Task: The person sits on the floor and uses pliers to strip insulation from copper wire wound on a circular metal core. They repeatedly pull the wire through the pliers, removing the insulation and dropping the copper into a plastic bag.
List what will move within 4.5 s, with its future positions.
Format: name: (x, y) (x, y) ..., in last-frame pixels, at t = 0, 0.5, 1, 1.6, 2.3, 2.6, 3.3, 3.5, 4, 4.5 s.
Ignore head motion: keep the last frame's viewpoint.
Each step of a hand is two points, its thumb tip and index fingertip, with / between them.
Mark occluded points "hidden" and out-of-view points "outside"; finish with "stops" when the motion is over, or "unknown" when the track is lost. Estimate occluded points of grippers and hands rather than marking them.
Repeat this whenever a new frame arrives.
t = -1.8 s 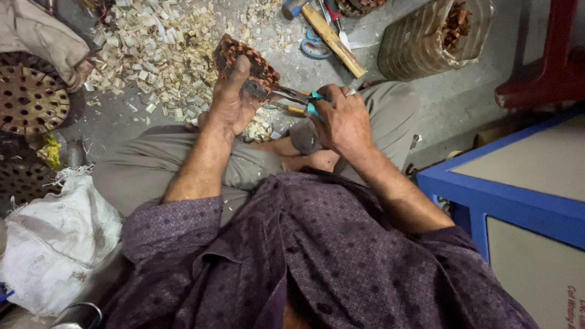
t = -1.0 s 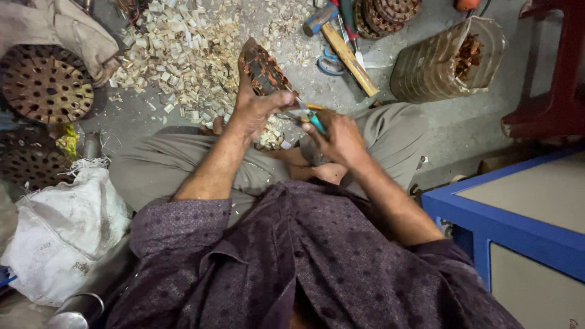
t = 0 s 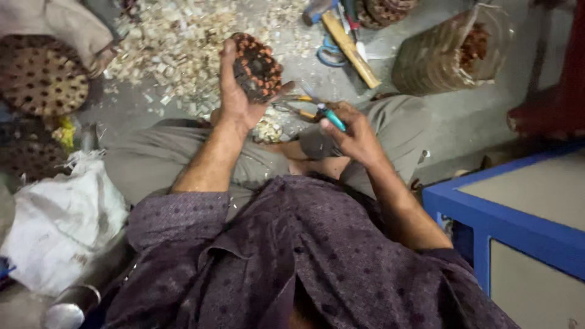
teal-handled pliers: (324, 111) (304, 109) (305, 108) (304, 106) (298, 108) (304, 104) (453, 63) (380, 91) (304, 106) (303, 112)
left hand: (224, 47)/(261, 50) (228, 53)/(259, 52) (237, 52)/(258, 54) (241, 55)/(260, 54) (260, 71)/(241, 47) (266, 73)/(253, 38) (214, 46)/(253, 43) (218, 50)/(251, 44) (215, 49)/(256, 53) (251, 59)/(253, 49)
right hand: (324, 123)/(324, 119) (304, 124)/(312, 113) (305, 123)/(312, 113) (305, 122)/(313, 112) (294, 121)/(306, 115) (304, 119)/(305, 127) (460, 71)/(437, 62) (386, 93)/(369, 93) (305, 123)/(309, 111) (303, 124)/(313, 114)

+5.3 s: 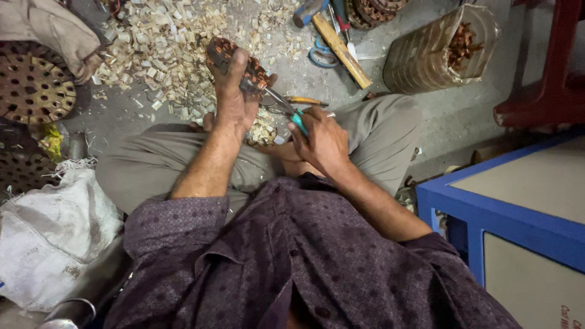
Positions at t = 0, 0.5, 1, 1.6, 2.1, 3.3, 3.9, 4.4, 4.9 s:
round metal stator core with copper windings: (238, 66) (238, 69) (243, 64) (273, 80) (247, 73) (239, 62) (243, 62) (271, 70) (243, 67)
teal-handled pliers: (293, 113) (292, 108) (296, 109) (306, 143) (420, 62) (288, 111) (296, 105) (315, 111) (401, 77)
left hand: (241, 61)/(227, 44) (246, 61)/(228, 44) (256, 77)/(240, 41) (252, 72)/(289, 56) (213, 54)/(249, 51) (236, 52)/(245, 40) (247, 63)/(211, 35) (263, 82)/(281, 60) (217, 54)/(240, 42)
right hand: (291, 126)/(300, 123) (289, 123)/(299, 116) (293, 122)/(295, 130) (314, 143)/(313, 156) (434, 64)/(410, 56) (287, 124)/(288, 131) (290, 118)/(299, 109) (329, 106)/(323, 120) (412, 67)/(390, 66)

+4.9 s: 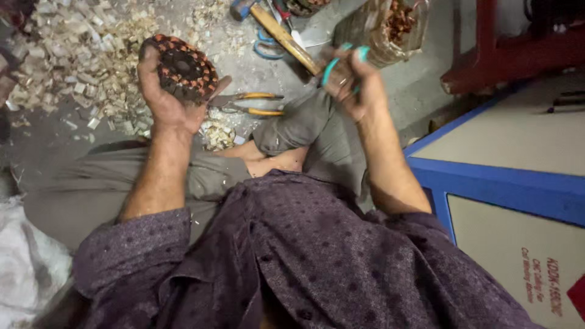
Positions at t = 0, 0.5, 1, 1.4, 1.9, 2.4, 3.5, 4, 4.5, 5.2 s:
teal-handled pliers: (349, 60) (248, 102) (245, 114) (242, 105) (245, 110) (354, 49) (246, 104) (241, 105) (250, 107) (375, 43)
left hand: (149, 56)/(176, 41) (157, 56)/(181, 50) (182, 70)/(148, 37) (177, 62)/(133, 36) (205, 84)/(150, 34) (162, 55)/(206, 51) (175, 55)/(190, 52) (177, 58)/(165, 48) (207, 77)/(165, 34) (152, 52)/(191, 52)
right hand: (358, 49)/(337, 50) (248, 118)/(253, 104) (243, 127)/(255, 125) (240, 121)/(247, 110) (240, 123)/(252, 116) (364, 62)/(348, 64) (248, 120)/(258, 110) (239, 124)/(247, 111) (248, 113)/(252, 125) (384, 46)/(364, 41)

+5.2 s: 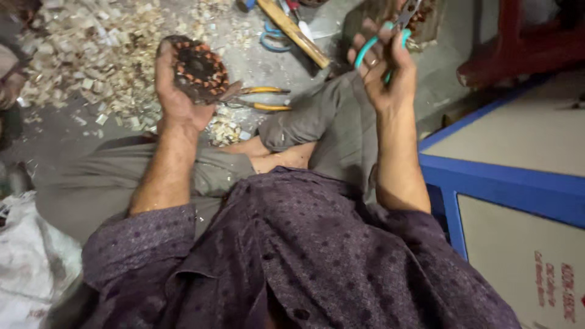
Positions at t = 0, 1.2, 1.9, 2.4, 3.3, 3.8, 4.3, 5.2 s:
teal-handled pliers: (391, 34) (259, 102) (260, 106) (252, 99) (365, 46) (280, 101) (260, 99) (251, 106)
left hand: (162, 46)/(201, 45) (192, 50)/(200, 41) (177, 51)/(161, 34) (206, 63)/(160, 32) (181, 46)/(215, 50) (161, 40)/(202, 50) (164, 44)/(195, 56) (185, 53)/(171, 37)
right hand: (401, 37)/(380, 31) (258, 117)/(268, 106) (257, 121)/(265, 120) (247, 111)/(256, 97) (374, 58)/(357, 53) (277, 112)/(278, 106) (262, 115)/(264, 103) (249, 122)/(260, 115)

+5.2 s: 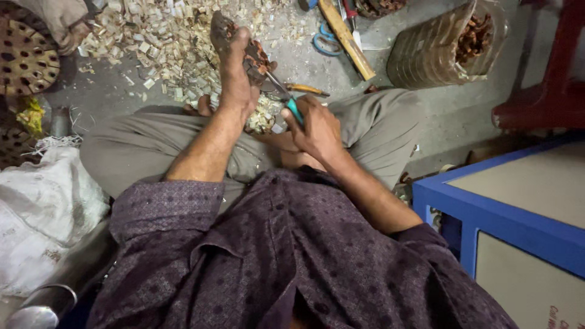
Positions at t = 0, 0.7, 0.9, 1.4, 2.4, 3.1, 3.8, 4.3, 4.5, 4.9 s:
round metal stator core with copper windings: (245, 52) (252, 47) (262, 49) (252, 56) (248, 47) (239, 44) (262, 51) (259, 57) (263, 57) (253, 54)
teal-handled pliers: (290, 101) (295, 97) (304, 99) (445, 66) (294, 101) (286, 102) (306, 102) (442, 61) (429, 71) (301, 96)
left hand: (243, 38)/(229, 20) (267, 58)/(246, 26) (267, 61)/(274, 44) (230, 34)/(251, 36) (254, 48)/(253, 32) (248, 47)/(240, 27) (270, 78)/(253, 10) (241, 37)/(272, 44) (236, 32)/(268, 41) (230, 28)/(259, 41)
right hand: (286, 116)/(296, 111) (286, 106)/(297, 108) (307, 103)/(302, 118) (466, 61)/(438, 57) (290, 115)/(301, 111) (278, 113)/(283, 121) (307, 104)/(309, 118) (453, 63)/(430, 59) (439, 66)/(416, 64) (304, 113)/(308, 100)

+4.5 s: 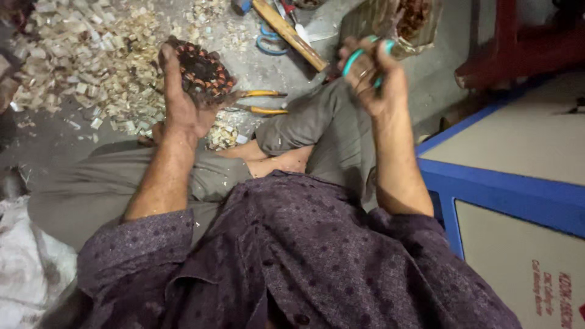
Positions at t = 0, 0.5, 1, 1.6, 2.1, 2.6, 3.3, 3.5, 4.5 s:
round metal stator core with copper windings: (201, 72) (189, 72) (187, 73) (183, 72) (192, 68) (204, 63) (196, 72) (192, 72) (184, 68)
teal-handled pliers: (373, 50) (252, 103) (249, 111) (255, 102) (248, 107) (263, 103) (397, 43) (351, 71) (246, 110)
left hand: (162, 54)/(204, 54) (154, 52)/(193, 57) (176, 58)/(192, 60) (172, 58)/(187, 53) (215, 81)/(197, 51) (225, 92)/(230, 82) (162, 49)/(190, 55) (158, 42)/(188, 54) (185, 61)/(192, 57)
right hand: (380, 43)/(359, 46) (259, 120)/(259, 106) (249, 126)/(261, 121) (256, 120)/(260, 110) (242, 118)/(254, 109) (264, 115)/(269, 125) (412, 29)/(388, 33) (362, 57)/(336, 65) (244, 124)/(257, 123)

